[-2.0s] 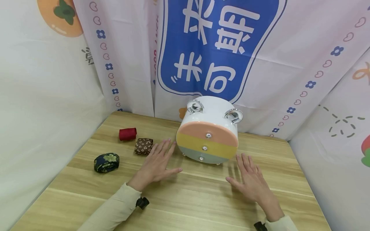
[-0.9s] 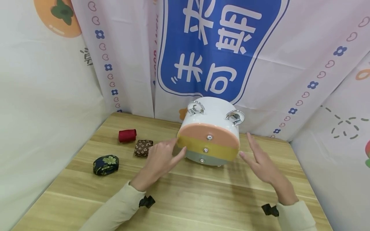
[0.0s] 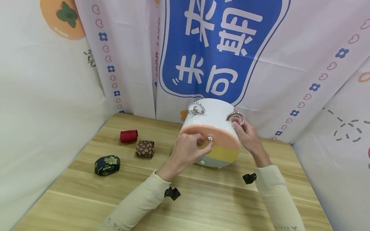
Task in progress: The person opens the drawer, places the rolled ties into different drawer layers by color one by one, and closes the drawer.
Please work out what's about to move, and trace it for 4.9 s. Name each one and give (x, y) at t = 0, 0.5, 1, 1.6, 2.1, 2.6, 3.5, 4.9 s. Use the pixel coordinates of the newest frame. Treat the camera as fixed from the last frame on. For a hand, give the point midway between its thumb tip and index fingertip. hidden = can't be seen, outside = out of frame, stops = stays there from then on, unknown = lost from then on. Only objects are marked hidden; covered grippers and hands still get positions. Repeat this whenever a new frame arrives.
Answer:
peach drawer with silver knob: (210, 136) (210, 136) (210, 136) (210, 137) (209, 140) (209, 143) (208, 145) (208, 150)
left hand: (203, 144) (205, 143) (206, 143) (205, 145) (204, 149) (203, 152) (202, 158) (200, 164)

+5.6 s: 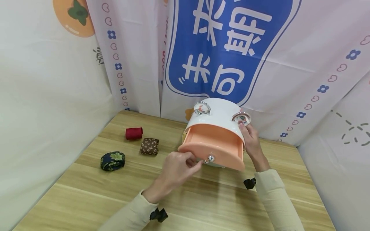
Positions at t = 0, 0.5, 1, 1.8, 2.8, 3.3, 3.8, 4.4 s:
rolled red tie: (134, 133) (134, 133) (134, 133) (134, 133) (135, 133) (138, 131) (142, 130) (149, 126)
left hand: (194, 163) (177, 157) (157, 144) (133, 128) (131, 132) (133, 131) (136, 130) (144, 125)

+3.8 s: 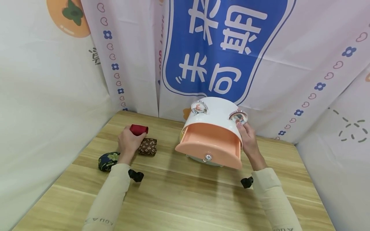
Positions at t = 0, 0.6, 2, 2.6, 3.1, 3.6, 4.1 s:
rolled red tie: (139, 130) (146, 126) (182, 124) (196, 128) (199, 130) (205, 132) (208, 134)
left hand: (134, 130) (141, 125) (179, 124) (192, 128) (196, 128) (202, 131) (205, 134)

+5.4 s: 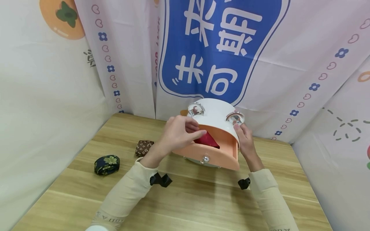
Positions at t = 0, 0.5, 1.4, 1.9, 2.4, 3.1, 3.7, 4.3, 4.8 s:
peach drawer with silver knob: (208, 151) (208, 151) (208, 151) (207, 151) (208, 148) (208, 142) (209, 138) stops
left hand: (197, 132) (192, 142) (197, 167) (200, 165) (201, 162) (201, 154) (202, 149) (203, 146) (203, 145)

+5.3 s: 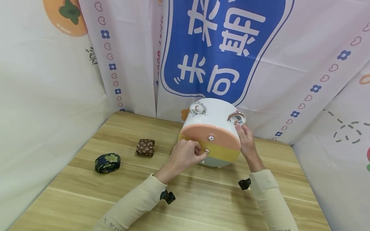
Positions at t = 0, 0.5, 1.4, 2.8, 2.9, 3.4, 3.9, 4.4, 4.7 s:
yellow drawer with silver knob: (209, 150) (208, 150) (208, 150) (207, 156) (207, 157) (208, 159) (207, 161) stops
left hand: (199, 153) (201, 156) (200, 157) (198, 165) (198, 166) (199, 170) (199, 174) (198, 178) (199, 179)

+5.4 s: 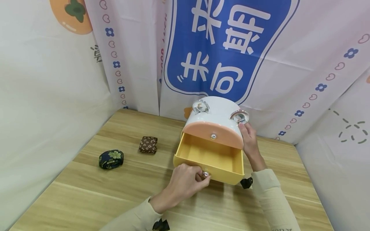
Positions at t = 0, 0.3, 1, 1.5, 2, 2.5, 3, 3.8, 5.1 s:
rolled brown patterned tie: (149, 145) (149, 145) (149, 145) (149, 145) (150, 144) (149, 144) (150, 143) (152, 142) (165, 131)
left hand: (201, 179) (198, 180) (173, 175) (151, 155) (145, 144) (145, 144) (146, 144) (148, 144) (160, 133)

